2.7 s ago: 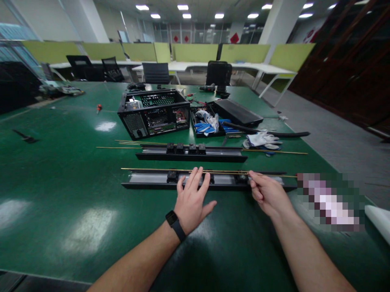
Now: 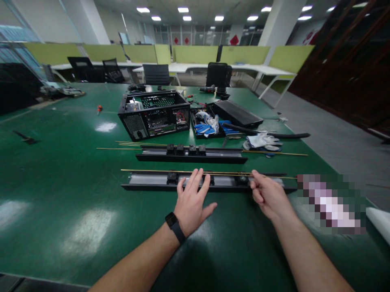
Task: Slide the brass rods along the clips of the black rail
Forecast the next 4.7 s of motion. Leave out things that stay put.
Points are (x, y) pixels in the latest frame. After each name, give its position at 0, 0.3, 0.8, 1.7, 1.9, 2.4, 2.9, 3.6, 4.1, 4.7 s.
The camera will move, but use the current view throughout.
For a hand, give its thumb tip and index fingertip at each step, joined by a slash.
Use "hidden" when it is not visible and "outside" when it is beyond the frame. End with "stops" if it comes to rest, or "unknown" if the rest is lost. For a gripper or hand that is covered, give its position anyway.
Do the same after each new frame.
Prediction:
long thin brass rod: (281, 177) (279, 177) (280, 177) (281, 177) (281, 177) (282, 178) (281, 177) (284, 178) (289, 178) (283, 178)
right hand: (252, 171)/(255, 180) (249, 173)/(252, 180) (252, 172)/(254, 181) (252, 172)/(256, 181) (252, 171)/(256, 181) (255, 171)/(258, 181) (251, 171)/(254, 181) (255, 172)/(258, 179) (264, 172)/(264, 175) (260, 171)/(259, 176)

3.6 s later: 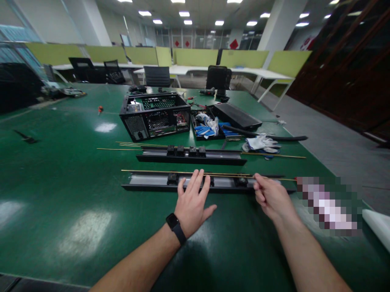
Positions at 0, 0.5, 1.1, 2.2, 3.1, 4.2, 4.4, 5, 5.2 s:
long thin brass rod: (283, 179) (287, 180) (282, 180) (268, 178) (247, 176) (228, 175) (226, 175) (209, 175) (208, 175)
right hand: (254, 173)/(257, 181) (263, 173)/(263, 176) (259, 173)/(258, 177) (256, 173)/(257, 178) (251, 174)/(253, 180) (252, 174)/(253, 181) (255, 173)/(255, 179) (253, 174)/(253, 180) (261, 175)/(261, 177)

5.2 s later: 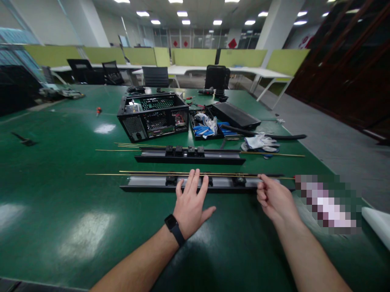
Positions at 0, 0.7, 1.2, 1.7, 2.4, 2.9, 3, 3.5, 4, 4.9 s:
long thin brass rod: (207, 175) (185, 175) (174, 175) (166, 175) (153, 176) (147, 176) (149, 176) (146, 176) (142, 176) (139, 175)
right hand: (259, 174)/(260, 176) (248, 174)/(251, 184) (250, 174)/(252, 182) (250, 173)/(251, 180) (250, 174)/(253, 180) (248, 174)/(252, 182) (251, 173)/(252, 178) stops

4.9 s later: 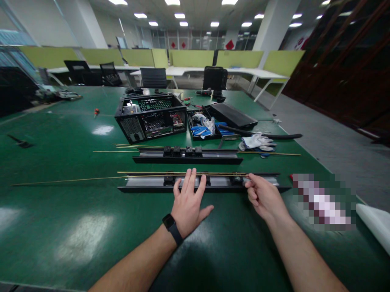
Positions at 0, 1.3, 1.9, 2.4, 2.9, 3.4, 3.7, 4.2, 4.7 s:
long thin brass rod: (136, 176) (132, 176) (129, 176) (131, 177) (135, 176) (131, 176) (140, 176) (145, 175) (147, 175)
right hand: (249, 173)/(249, 177) (245, 174)/(245, 177) (232, 178)/(240, 180) (238, 175)/(243, 179) (246, 173)/(250, 179) (243, 174)/(247, 182) (251, 173)/(257, 179) (247, 172)/(251, 178) (249, 171)/(251, 176)

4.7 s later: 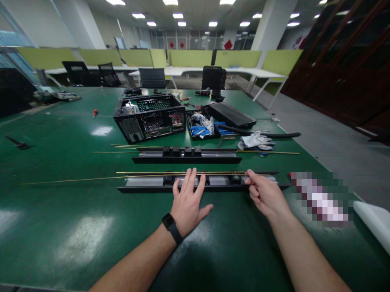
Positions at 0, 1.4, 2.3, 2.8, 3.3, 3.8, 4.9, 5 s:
long thin brass rod: (146, 175) (145, 176) (150, 175) (155, 176) (154, 176) (157, 175) (161, 176) (162, 176)

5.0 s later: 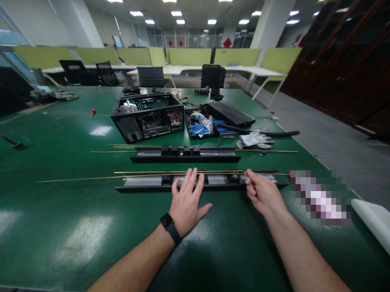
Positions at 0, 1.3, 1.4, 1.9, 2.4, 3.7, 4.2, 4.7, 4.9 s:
long thin brass rod: (160, 175) (167, 175) (165, 175) (170, 174) (178, 174) (181, 174) (188, 174) (195, 174) (196, 174)

